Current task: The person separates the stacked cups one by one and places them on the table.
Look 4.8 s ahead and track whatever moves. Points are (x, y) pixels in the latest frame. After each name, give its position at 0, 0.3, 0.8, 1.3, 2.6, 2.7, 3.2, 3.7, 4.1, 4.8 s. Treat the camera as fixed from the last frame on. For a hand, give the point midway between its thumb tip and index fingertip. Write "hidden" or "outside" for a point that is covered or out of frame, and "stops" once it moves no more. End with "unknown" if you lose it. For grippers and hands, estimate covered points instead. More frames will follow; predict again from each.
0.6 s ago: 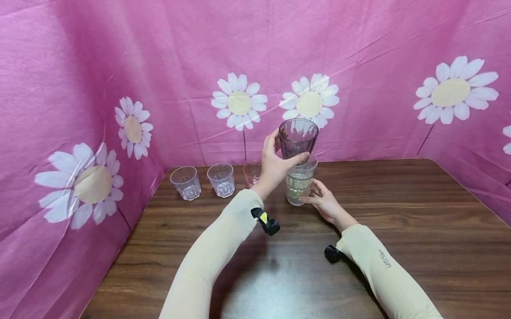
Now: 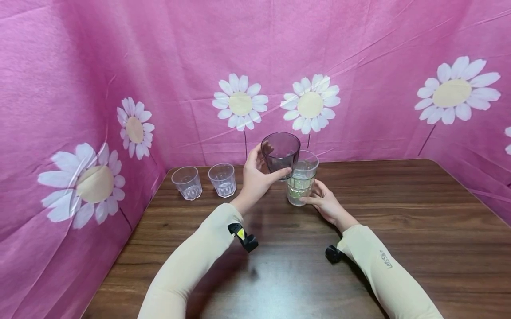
dark smoky plastic cup: (280, 155) (272, 168) (254, 191) (225, 199) (204, 208) stops
left hand: (284, 156) (275, 169) (255, 194) (226, 204) (206, 211) (205, 211) (205, 211) (201, 208) (197, 199) (204, 189)

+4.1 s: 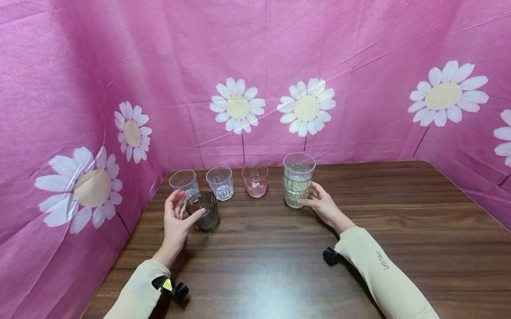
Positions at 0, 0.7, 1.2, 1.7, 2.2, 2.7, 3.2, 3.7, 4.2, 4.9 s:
left hand: (195, 202) (203, 192) (242, 183) (276, 184) (292, 190) (296, 188) (298, 185) (300, 182) stops

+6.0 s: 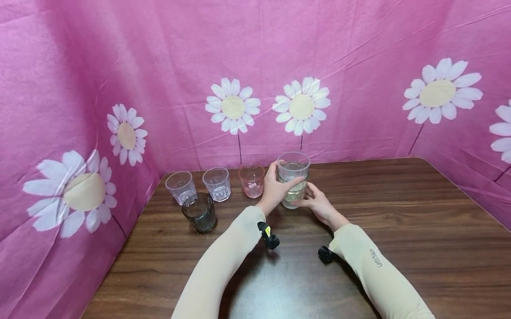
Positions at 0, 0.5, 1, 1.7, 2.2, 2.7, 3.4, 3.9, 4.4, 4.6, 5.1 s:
clear faceted plastic cup: (293, 170) (293, 164) (289, 157) (270, 160) (263, 175) (250, 190) (243, 206) (239, 209) stops
left hand: (299, 170) (299, 163) (295, 155) (277, 160) (269, 176) (255, 190) (248, 207) (244, 210) (242, 205) (242, 203) (241, 185)

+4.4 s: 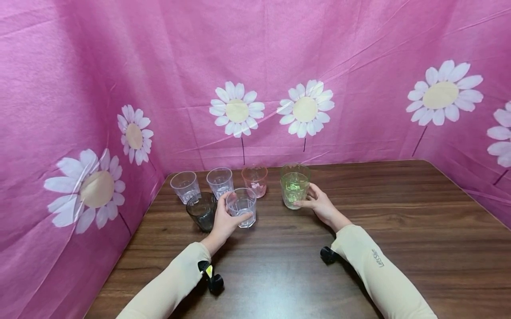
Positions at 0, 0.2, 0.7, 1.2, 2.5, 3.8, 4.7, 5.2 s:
green plastic cup: (295, 184) (295, 184) (295, 184) (295, 184) (295, 184) (293, 178) (273, 190) (248, 223)
left hand: (245, 205) (245, 202) (245, 185) (255, 170) (299, 174) (298, 166) (275, 185) (250, 221)

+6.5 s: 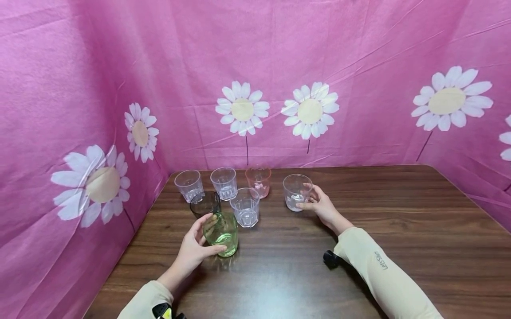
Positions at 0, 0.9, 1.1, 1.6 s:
clear faceted plastic cup: (298, 192) (296, 184) stops
left hand: (222, 233) (215, 229) (218, 226) (240, 227)
right hand: (307, 196) (305, 185) stops

